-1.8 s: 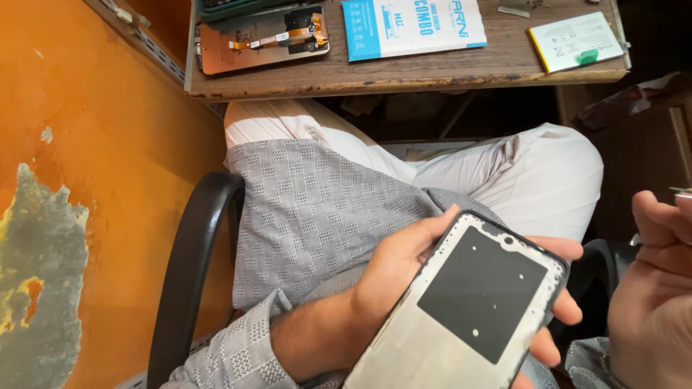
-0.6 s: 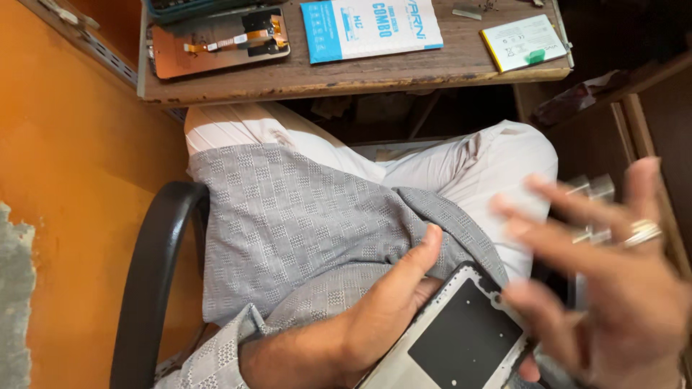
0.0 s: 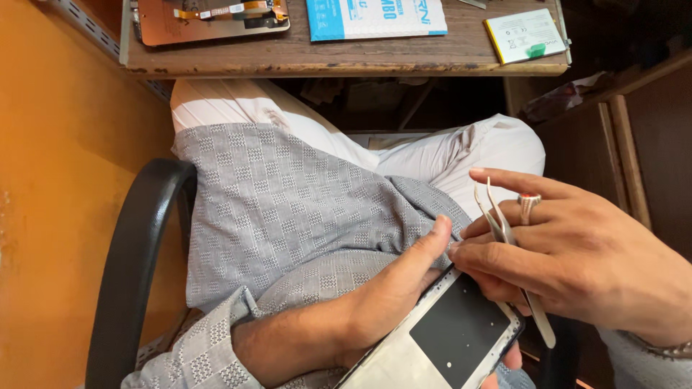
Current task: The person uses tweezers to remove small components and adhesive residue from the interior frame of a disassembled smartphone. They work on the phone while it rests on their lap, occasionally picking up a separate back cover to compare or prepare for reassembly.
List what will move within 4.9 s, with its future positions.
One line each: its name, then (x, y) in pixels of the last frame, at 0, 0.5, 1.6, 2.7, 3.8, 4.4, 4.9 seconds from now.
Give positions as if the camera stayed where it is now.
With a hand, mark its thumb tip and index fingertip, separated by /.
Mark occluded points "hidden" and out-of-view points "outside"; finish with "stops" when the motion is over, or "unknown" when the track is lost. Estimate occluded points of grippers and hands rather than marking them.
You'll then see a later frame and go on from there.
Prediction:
smartphone frame with black pad: (432, 354) (432, 358) (433, 335) (425, 347) (426, 338) (368, 299) outside
curved metal tweezers: (517, 265) (503, 279) (601, 206) (519, 249) (522, 232) (571, 264) outside
left hand: (439, 229)/(493, 305) (433, 228)/(505, 310) (411, 202)/(516, 288) (433, 220)/(487, 277) (422, 213)/(492, 290) (352, 201)/(422, 259) (537, 171)/(649, 223)
right hand: (492, 288)/(459, 253) (495, 303)/(452, 265) (599, 206)/(574, 235) (473, 287)/(447, 246) (464, 248)/(468, 235) (525, 331)/(485, 278) outside

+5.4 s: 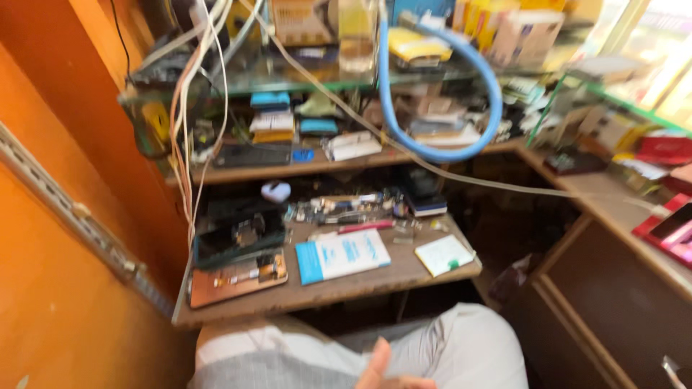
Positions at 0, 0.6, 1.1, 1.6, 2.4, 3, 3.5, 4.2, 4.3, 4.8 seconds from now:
left hand: (418, 322)/(468, 327) (401, 381)/(435, 363) outside outside outside outside outside outside outside outside
right hand: (579, 293)/(538, 286) (551, 323)/(519, 306) outside/(424, 380) outside outside outside outside/(415, 386) outside outside outside

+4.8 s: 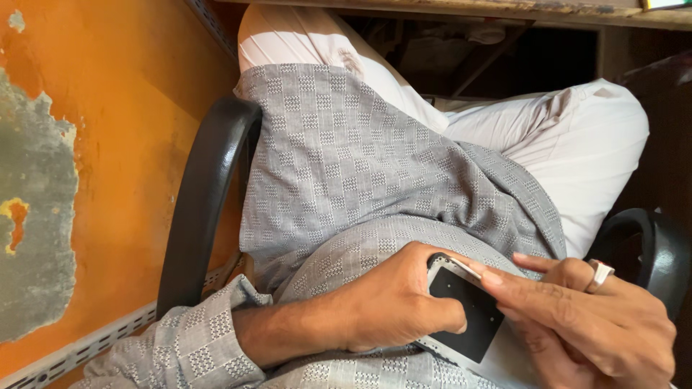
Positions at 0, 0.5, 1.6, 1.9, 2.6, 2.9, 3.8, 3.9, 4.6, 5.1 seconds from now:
smartphone frame with black pad: (497, 339) (496, 338) (500, 337) (498, 335) (499, 332) (497, 339) (508, 314) (511, 305) (464, 298) (467, 298)
curved metal tweezers: (508, 295) (501, 294) (503, 296) (502, 294) (493, 258) (489, 244) (633, 237) (636, 244) (644, 224) (622, 240)
left hand: (459, 324)/(484, 310) (460, 321)/(495, 303) (462, 318)/(490, 304) (459, 318)/(487, 303) (454, 320)/(491, 293) (458, 318)/(469, 303) (459, 305)/(507, 267) (465, 287)/(496, 239) (479, 254)/(505, 227) (479, 249)/(508, 244)
right hand: (495, 295)/(498, 266) (494, 298)/(492, 267) (489, 300)/(481, 269) (493, 301)/(486, 274) (559, 253)/(524, 221) (460, 283)/(448, 246) (587, 231)/(567, 242) (578, 244)/(563, 240) (542, 226)/(564, 223) (523, 244)/(559, 260)

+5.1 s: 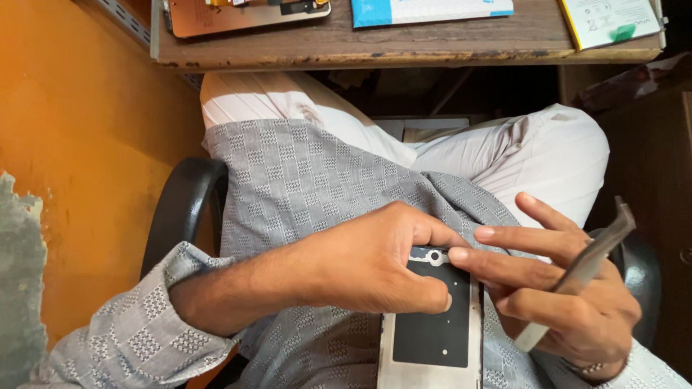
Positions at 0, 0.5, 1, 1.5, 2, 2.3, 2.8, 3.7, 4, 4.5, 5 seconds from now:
curved metal tweezers: (578, 276) (595, 287) (615, 284) (611, 263) (579, 302) (576, 292) (565, 295) (570, 291) (618, 290) (532, 285) (519, 274)
left hand: (438, 300)/(470, 285) (440, 307)/(475, 286) (443, 306)/(478, 291) (437, 296)/(470, 273) (447, 289)/(468, 271) (449, 289)/(470, 273) (445, 290)/(468, 278) (442, 274)/(470, 270) (446, 272)/(470, 264) (438, 273)/(467, 270) (433, 274)/(461, 267)
right hand: (487, 281)/(521, 298) (507, 295)/(532, 294) (510, 307)/(530, 297) outside/(607, 197) (522, 292)/(520, 261) (530, 276)/(523, 253) (518, 272)/(516, 261) (535, 285)/(523, 268) (582, 280)/(548, 264) (466, 266)/(467, 238) (458, 256)/(474, 240)

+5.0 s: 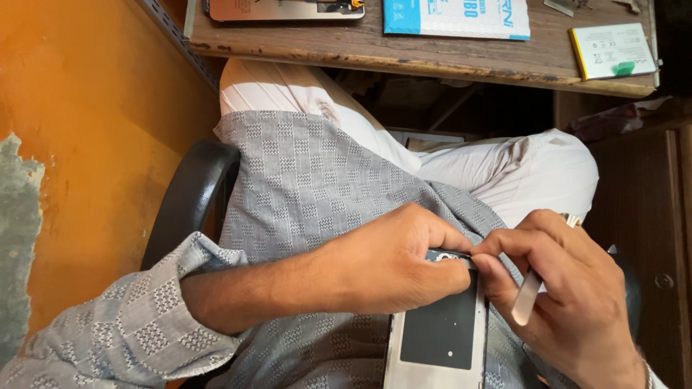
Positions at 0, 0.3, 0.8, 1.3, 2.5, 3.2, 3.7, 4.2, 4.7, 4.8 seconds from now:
curved metal tweezers: (532, 283) (554, 278) (571, 281) (549, 279) (557, 281) (570, 272) (541, 288) (574, 274) (612, 261) (588, 271)
left hand: (456, 273)/(477, 271) (461, 272)/(478, 276) (458, 271)/(478, 276) (458, 275)/(470, 286) (459, 277)/(481, 280) (466, 276)/(481, 280) (461, 275)/(483, 273) (461, 279)/(480, 281) (463, 275)/(482, 272) (460, 276)/(476, 279)
right hand: (473, 262)/(491, 248) (496, 261)/(506, 254) (492, 263)/(500, 235) (481, 258)/(492, 253) (481, 266)/(492, 257) (492, 259)/(497, 252) (480, 270)/(496, 260) (506, 266)/(508, 258) (539, 242)/(534, 253) (506, 262)/(509, 252)

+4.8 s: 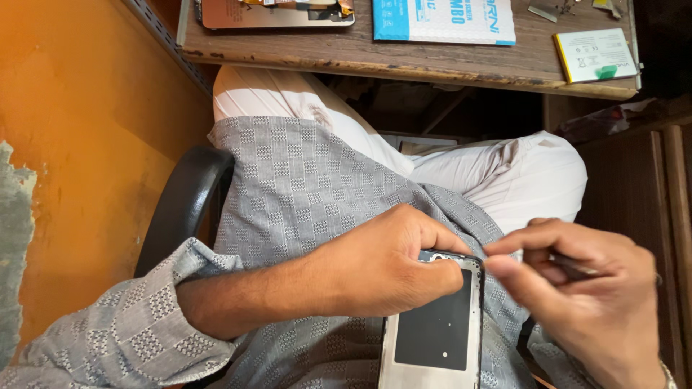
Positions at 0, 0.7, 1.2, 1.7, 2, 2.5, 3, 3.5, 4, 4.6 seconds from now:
curved metal tweezers: (578, 267) (585, 302) (590, 330) (568, 299) (576, 315) (619, 282) (535, 299) (599, 311) (564, 314) (644, 279)
left hand: (453, 274)/(469, 278) (458, 284)/(486, 286) (447, 283)/(473, 283) (438, 283)/(465, 280) (437, 281)/(471, 280) (444, 283)/(468, 274) (443, 280)/(474, 278) (449, 289)/(482, 286) (435, 285)/(459, 289) (407, 135)/(500, 235)
right hand: (499, 260)/(502, 250) (668, 274)/(613, 278) (516, 318)/(509, 271) (528, 282)/(525, 263) (510, 286)/(501, 264) (610, 264)/(578, 256) (485, 271)/(476, 247) (509, 280)/(508, 266) (552, 299)/(534, 275) (585, 250)/(518, 243)

